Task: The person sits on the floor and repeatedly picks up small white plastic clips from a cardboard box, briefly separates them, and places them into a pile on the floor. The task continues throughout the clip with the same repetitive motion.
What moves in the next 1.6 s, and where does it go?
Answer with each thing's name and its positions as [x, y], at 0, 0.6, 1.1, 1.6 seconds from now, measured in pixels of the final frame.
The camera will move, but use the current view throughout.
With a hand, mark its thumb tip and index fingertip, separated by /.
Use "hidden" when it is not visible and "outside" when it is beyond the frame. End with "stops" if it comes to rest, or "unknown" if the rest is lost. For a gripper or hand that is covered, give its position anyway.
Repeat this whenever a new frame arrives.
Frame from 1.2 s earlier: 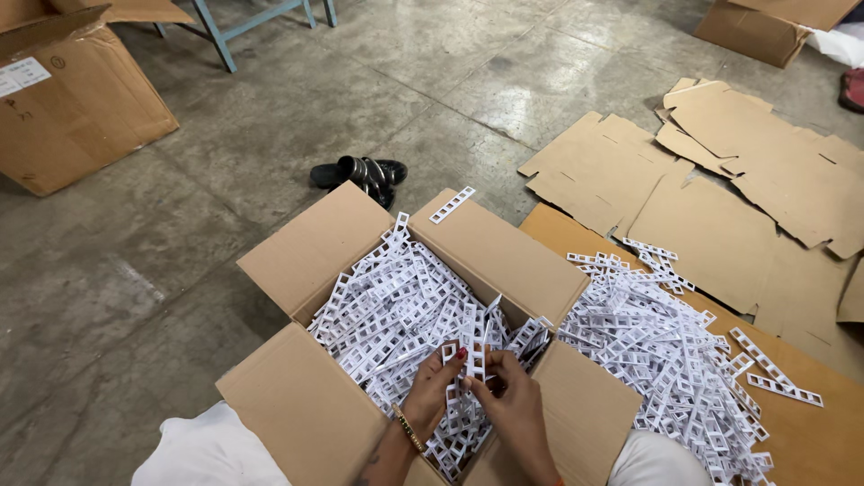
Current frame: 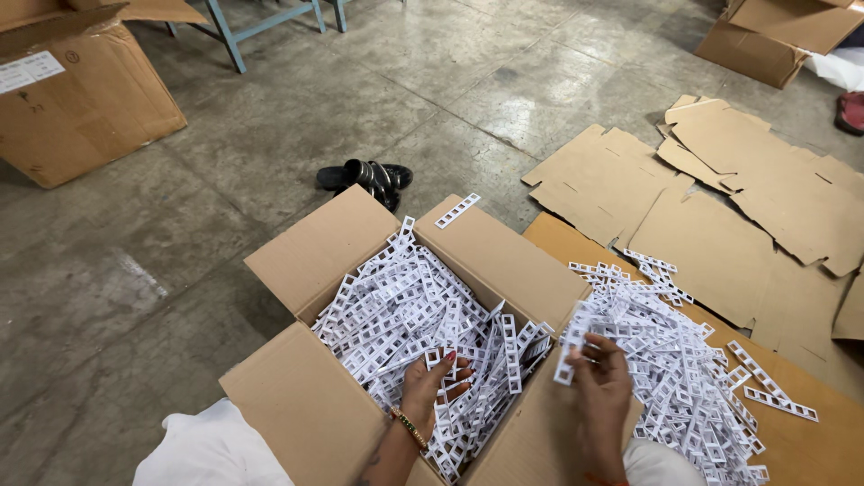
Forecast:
white plastic clip strip: [437, 371] [519, 359] hidden hidden
white plastic clip strip: hidden hidden [441, 364] [557, 344]
left hand: [451, 355]/[454, 357] [482, 376]/[493, 373] [440, 349]/[452, 334] [470, 354]/[467, 356]
right hand: [572, 355]/[581, 341] [522, 363]/[530, 345] [579, 357]/[591, 346] [550, 359]/[545, 353]

